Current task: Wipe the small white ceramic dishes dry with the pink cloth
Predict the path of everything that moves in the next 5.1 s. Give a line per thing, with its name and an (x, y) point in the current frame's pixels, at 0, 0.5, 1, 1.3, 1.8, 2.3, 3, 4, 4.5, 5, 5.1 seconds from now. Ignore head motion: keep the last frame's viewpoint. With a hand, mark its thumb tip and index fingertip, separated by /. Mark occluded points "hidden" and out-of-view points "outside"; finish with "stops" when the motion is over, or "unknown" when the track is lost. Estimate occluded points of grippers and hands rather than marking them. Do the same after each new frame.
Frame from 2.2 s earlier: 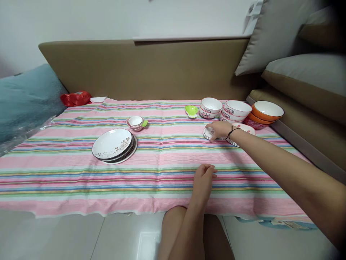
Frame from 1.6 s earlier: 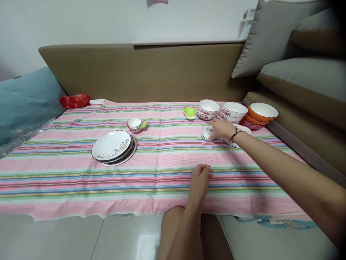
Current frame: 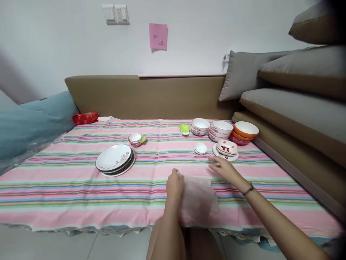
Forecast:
small white ceramic dish: (201, 147) (200, 147) (200, 145) (191, 156) (191, 156) (191, 156) (191, 156) (191, 156) (191, 156) (193, 155) (196, 148)
small white ceramic dish: (201, 149) (201, 149) (201, 149) (200, 148) (199, 146) (192, 154) (193, 155) (193, 154) (193, 154) (193, 153) (196, 146)
right hand: (210, 165)/(206, 159) (201, 154)/(196, 144) (201, 154)/(195, 142) (199, 162)/(187, 149) (202, 154)/(194, 146) (196, 162)/(186, 153) (197, 161)/(186, 154) (197, 160)/(188, 152) (196, 161)/(187, 151) (197, 159)/(188, 151) (199, 155)/(192, 146)

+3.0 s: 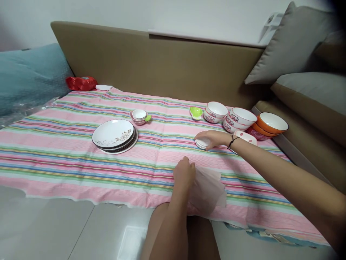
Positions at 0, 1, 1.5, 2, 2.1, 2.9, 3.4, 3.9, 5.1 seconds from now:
pink cloth: (208, 190) (208, 189) (208, 190) (207, 190) (207, 190) (206, 188) (207, 200) outside outside
small white ceramic dish: (201, 145) (201, 145) (201, 145) (202, 142) (207, 135) (212, 137) (215, 141) stops
small white ceramic dish: (202, 142) (203, 141) (203, 141) (202, 140) (207, 133) (214, 134) (217, 139) stops
left hand: (192, 163)/(190, 164) (192, 163)/(190, 163) (192, 163)/(190, 163) (192, 163)/(190, 163) (191, 163)/(189, 163) (191, 162)/(189, 159) (206, 176)/(204, 173) outside outside
right hand: (206, 149)/(194, 140) (206, 148)/(197, 138) (205, 150)/(196, 136) (205, 147)/(197, 137) (209, 142)/(202, 132) (217, 141)/(210, 127) (212, 187)/(212, 179) outside outside

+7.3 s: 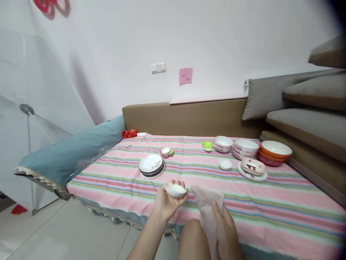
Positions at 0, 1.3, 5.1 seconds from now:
pink cloth: (208, 209) outside (232, 253)
small white ceramic dish: (175, 190) (216, 248) (214, 250)
left hand: (173, 182)/(173, 181) (211, 241)/(218, 227) (209, 239)/(227, 241)
right hand: (214, 204)/(207, 198) outside/(220, 257) outside/(217, 257)

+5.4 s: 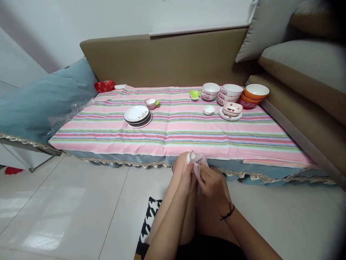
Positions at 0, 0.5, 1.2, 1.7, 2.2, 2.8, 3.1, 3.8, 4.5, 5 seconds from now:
pink cloth: (199, 164) (198, 165) (203, 143) (202, 129) (197, 138) (198, 134) (196, 133) (193, 132) (191, 132) (191, 129)
small white ceramic dish: (191, 159) (189, 159) (200, 131) (200, 118) (194, 121) (192, 121) (189, 121) (186, 118) stops
left hand: (192, 160)/(196, 154) (183, 157)/(194, 152) (191, 125)/(210, 129) (198, 116)/(200, 112) (193, 118)/(193, 116) (187, 118)/(194, 120) (189, 122)/(188, 116) (182, 118)/(186, 113) stops
right hand: (197, 173)/(192, 171) (197, 174)/(190, 169) (201, 142)/(194, 135) (202, 129)/(198, 126) (198, 132)/(193, 126) (197, 130)/(191, 128) (193, 128)/(192, 131) (193, 131)/(186, 121) (194, 131)/(187, 122) (193, 132)/(189, 119)

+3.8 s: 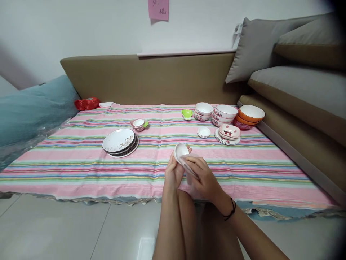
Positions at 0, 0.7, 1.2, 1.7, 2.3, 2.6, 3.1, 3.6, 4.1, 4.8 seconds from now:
pink cloth: (190, 176) (189, 175) (188, 172) (193, 189) (194, 157) (198, 168) (221, 147) (219, 152) (217, 149) (217, 149)
small white ceramic dish: (181, 152) (182, 153) (184, 153) (186, 155) (183, 151) (191, 152) (214, 137) (215, 145) (211, 142) (209, 143)
left hand: (176, 155)/(181, 145) (177, 154)/(181, 145) (177, 155)/(183, 145) (183, 156)/(185, 146) (178, 151)/(181, 143) (187, 150)/(187, 143) (218, 135)/(216, 132) (216, 140)/(215, 142) (209, 136)/(211, 138) (207, 134)/(212, 140)
right hand: (191, 172)/(181, 160) (191, 172)/(182, 162) (191, 174)/(185, 160) (192, 170)/(186, 164) (193, 155)/(189, 152) (193, 166)/(188, 157) (216, 149)/(213, 141) (219, 157)/(217, 148) (215, 152)/(210, 145) (214, 151)/(210, 143)

